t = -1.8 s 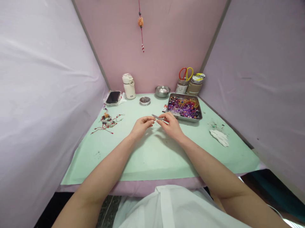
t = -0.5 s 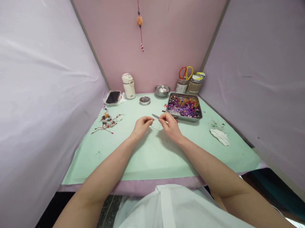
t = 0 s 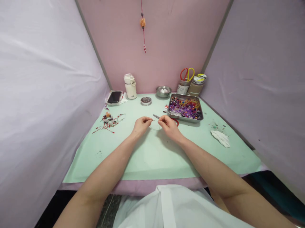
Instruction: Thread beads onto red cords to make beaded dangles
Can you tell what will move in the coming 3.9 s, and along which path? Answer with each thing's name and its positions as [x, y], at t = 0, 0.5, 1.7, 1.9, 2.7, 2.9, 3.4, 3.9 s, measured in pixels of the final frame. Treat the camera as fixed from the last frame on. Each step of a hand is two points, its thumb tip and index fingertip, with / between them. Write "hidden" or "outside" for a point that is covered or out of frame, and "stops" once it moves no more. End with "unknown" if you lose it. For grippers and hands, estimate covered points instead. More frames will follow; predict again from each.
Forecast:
left hand: [152, 121]/[153, 121] [156, 123]/[156, 123] [151, 124]/[152, 120] [154, 124]/[153, 121] [154, 133]/[156, 125] [157, 130]/[158, 126] [159, 129]/[159, 127] [143, 128]/[146, 130]
right hand: [159, 121]/[159, 122] [151, 131]/[151, 119] [159, 122]/[159, 120] [159, 122]/[159, 121] [160, 120]/[159, 118] [161, 119]/[160, 116] [163, 118]/[161, 115] [162, 126]/[161, 129]

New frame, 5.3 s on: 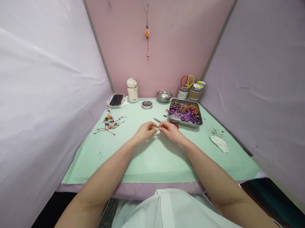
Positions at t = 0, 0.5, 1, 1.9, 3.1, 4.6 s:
left hand: [158, 131]/[158, 128] [156, 129]/[155, 130] [161, 126]/[160, 125] [157, 125]/[157, 127] stops
right hand: [159, 128]/[159, 129] [160, 126]/[160, 127] [160, 123]/[160, 123] [176, 112]/[175, 113] [177, 109]/[175, 110] [159, 124]/[160, 124]

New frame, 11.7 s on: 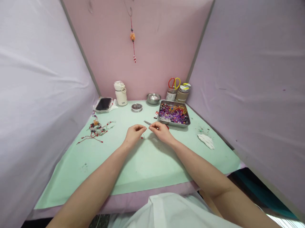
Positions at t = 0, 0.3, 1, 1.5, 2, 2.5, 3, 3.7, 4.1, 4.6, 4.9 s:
right hand: [150, 127]/[150, 129] [162, 118]/[161, 119] [163, 116]/[162, 118] [165, 112]/[163, 113] [148, 128]/[148, 126] [149, 128]/[149, 126] [149, 127]/[147, 126] stops

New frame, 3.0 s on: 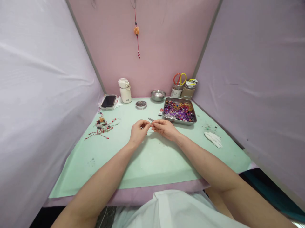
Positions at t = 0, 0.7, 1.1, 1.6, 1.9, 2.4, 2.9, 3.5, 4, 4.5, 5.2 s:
thin cord with small beads: [147, 134] [147, 134] [147, 134] [147, 133] [148, 132] [149, 129] [150, 129] [152, 128] [152, 127] [154, 128] [150, 132]
right hand: [153, 124]/[152, 123] [153, 123]/[152, 124] [153, 124]/[152, 124] [153, 124]/[151, 125] [153, 124]/[152, 125] [153, 124]/[152, 124] [153, 124]/[152, 125] [153, 125]/[152, 129] [159, 118]/[158, 121] [160, 118]/[158, 119] [154, 126]/[152, 126]

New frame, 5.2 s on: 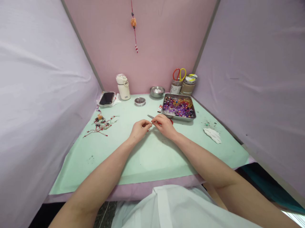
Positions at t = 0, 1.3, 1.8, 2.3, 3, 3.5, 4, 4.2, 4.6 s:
right hand: [153, 122]/[151, 123] [153, 122]/[152, 123] [154, 122]/[154, 124] [156, 119]/[155, 122] [153, 120]/[154, 121] [153, 122]/[154, 121] [154, 118]/[156, 119] [154, 118]/[156, 120] [153, 121]/[154, 121]

